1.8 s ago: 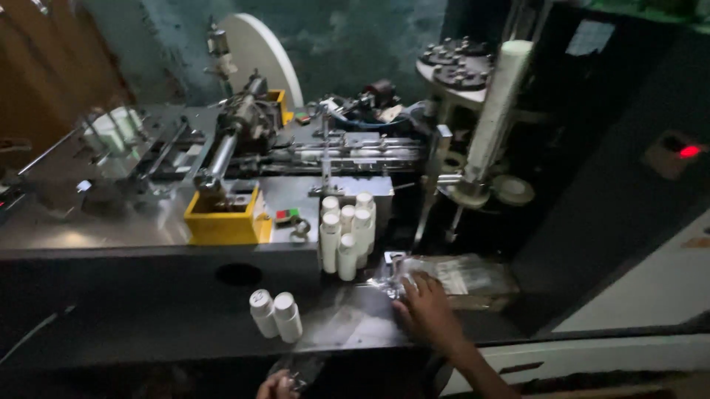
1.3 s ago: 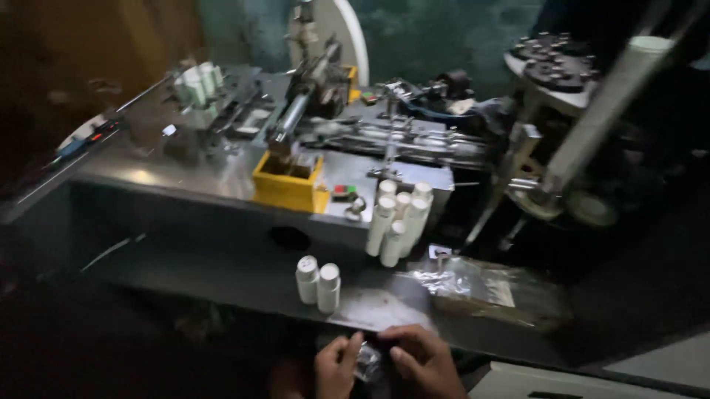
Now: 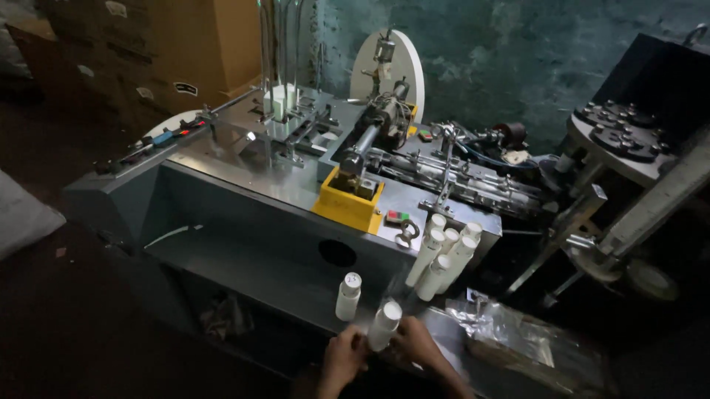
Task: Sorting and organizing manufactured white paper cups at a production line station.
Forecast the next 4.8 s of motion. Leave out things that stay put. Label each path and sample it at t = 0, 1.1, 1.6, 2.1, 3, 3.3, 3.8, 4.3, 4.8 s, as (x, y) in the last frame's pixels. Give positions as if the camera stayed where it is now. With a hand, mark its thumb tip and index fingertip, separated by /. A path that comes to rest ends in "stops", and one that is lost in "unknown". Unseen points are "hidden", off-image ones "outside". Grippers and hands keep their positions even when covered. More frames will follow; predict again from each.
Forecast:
white paper cup stack: (660, 205) (660, 205) outside (472, 208) (386, 336) (356, 357) (376, 342) (416, 314) (405, 308)
right hand: (390, 330)/(386, 332) (586, 306)/(588, 289) (694, 119)/outside (479, 305)/(472, 267) (385, 361)/(381, 338) (386, 326)/(385, 308) (396, 328)/(399, 300) (406, 339)/(405, 316) (411, 327)/(416, 294)

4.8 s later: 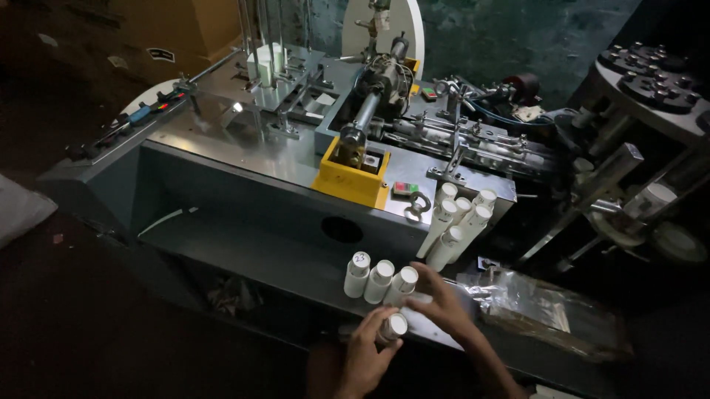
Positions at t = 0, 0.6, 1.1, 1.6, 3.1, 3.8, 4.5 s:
white paper cup stack: (443, 249) (453, 241) (457, 323) (445, 315) (424, 296) stops
white paper cup stack: (470, 229) (470, 229) (470, 229) (470, 229) (483, 271) (480, 334) (442, 306)
left hand: (403, 344)/(397, 308) (421, 356)/(408, 326) (437, 343)/(430, 302) (425, 344)/(409, 310) (449, 369)/(434, 331) (454, 366)/(439, 336) (442, 364)/(424, 331)
right hand: (406, 305)/(411, 271) (448, 235)/(464, 226) (467, 337)/(472, 315) (432, 339)/(437, 304) (480, 280)/(485, 263) (465, 355)/(465, 331) (458, 342)/(462, 314)

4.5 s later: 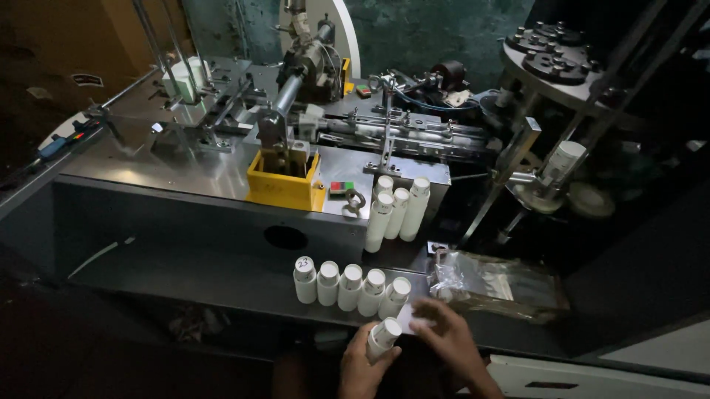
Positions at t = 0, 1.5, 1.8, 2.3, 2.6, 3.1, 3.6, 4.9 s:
white paper cup stack: (382, 339) (412, 303) (412, 303) (412, 303) (411, 297) (441, 311) (438, 311) (424, 307)
short white paper cup stack: hidden hidden (406, 362) (397, 343) (409, 349) (412, 350) (366, 338) (251, 265)
right hand: (411, 327)/(415, 299) outside (420, 363)/(405, 332) (419, 308)/(429, 278) (405, 319)/(407, 294) (435, 319)/(446, 295) (425, 327)/(433, 304) (481, 323)/(479, 311)

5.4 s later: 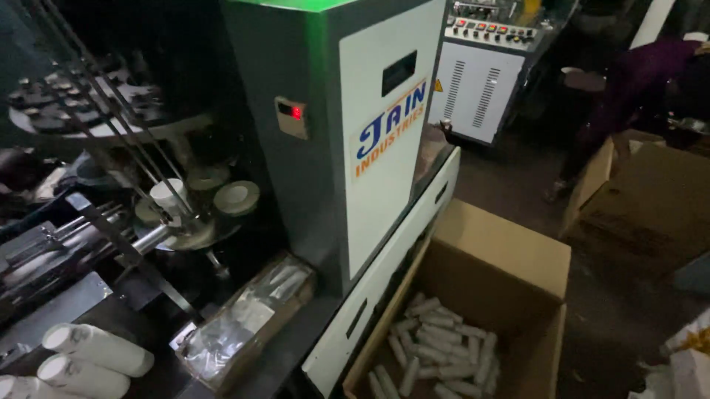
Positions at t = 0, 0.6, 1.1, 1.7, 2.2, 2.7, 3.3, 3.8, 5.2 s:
clear plastic sleeve: hidden hidden hidden hidden hidden (177, 377) outside outside outside

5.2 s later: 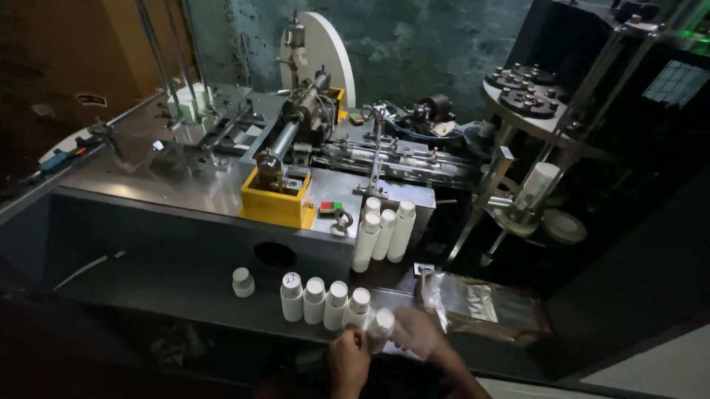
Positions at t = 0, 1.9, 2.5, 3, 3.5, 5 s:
white paper cup stack: (356, 309) (356, 309) (356, 309) (356, 309) (356, 309) (384, 328)
clear plastic sleeve: hidden (463, 294) (455, 298) (420, 338) (382, 380) (384, 328)
left hand: (365, 329)/(361, 335) (418, 368)/(417, 353) (453, 288)/(449, 287) unknown
right hand: (399, 319)/(391, 320) (472, 302)/(471, 292) (468, 309)/(468, 298) (458, 310)/(468, 294) (413, 359)/(407, 350) (375, 326)/(372, 314)

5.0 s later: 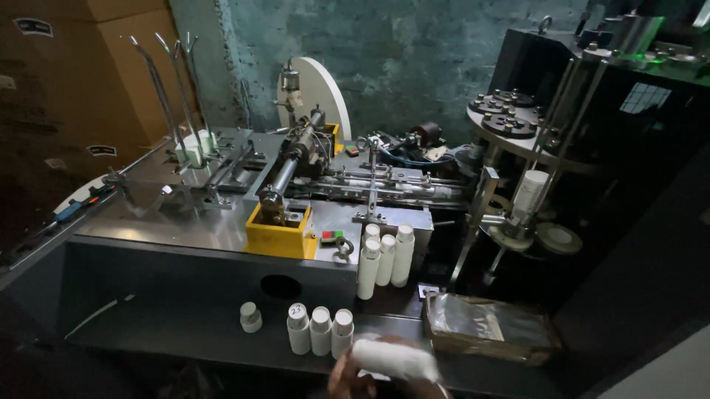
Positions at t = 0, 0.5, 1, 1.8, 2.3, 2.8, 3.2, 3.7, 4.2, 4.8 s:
white paper cup stack: (342, 332) (342, 332) (342, 332) (342, 332) (342, 332) (342, 332) (342, 332) (376, 354) outside hidden
white paper cup stack: (394, 360) outside hidden hidden hidden hidden hidden hidden hidden hidden
clear plastic sleeve: (394, 360) outside hidden hidden hidden hidden hidden hidden hidden hidden
clear plastic sleeve: hidden hidden hidden (406, 371) outside (378, 394) (344, 332) (375, 355) outside hidden
right hand: (384, 358)/(381, 346) outside/(409, 396) unknown

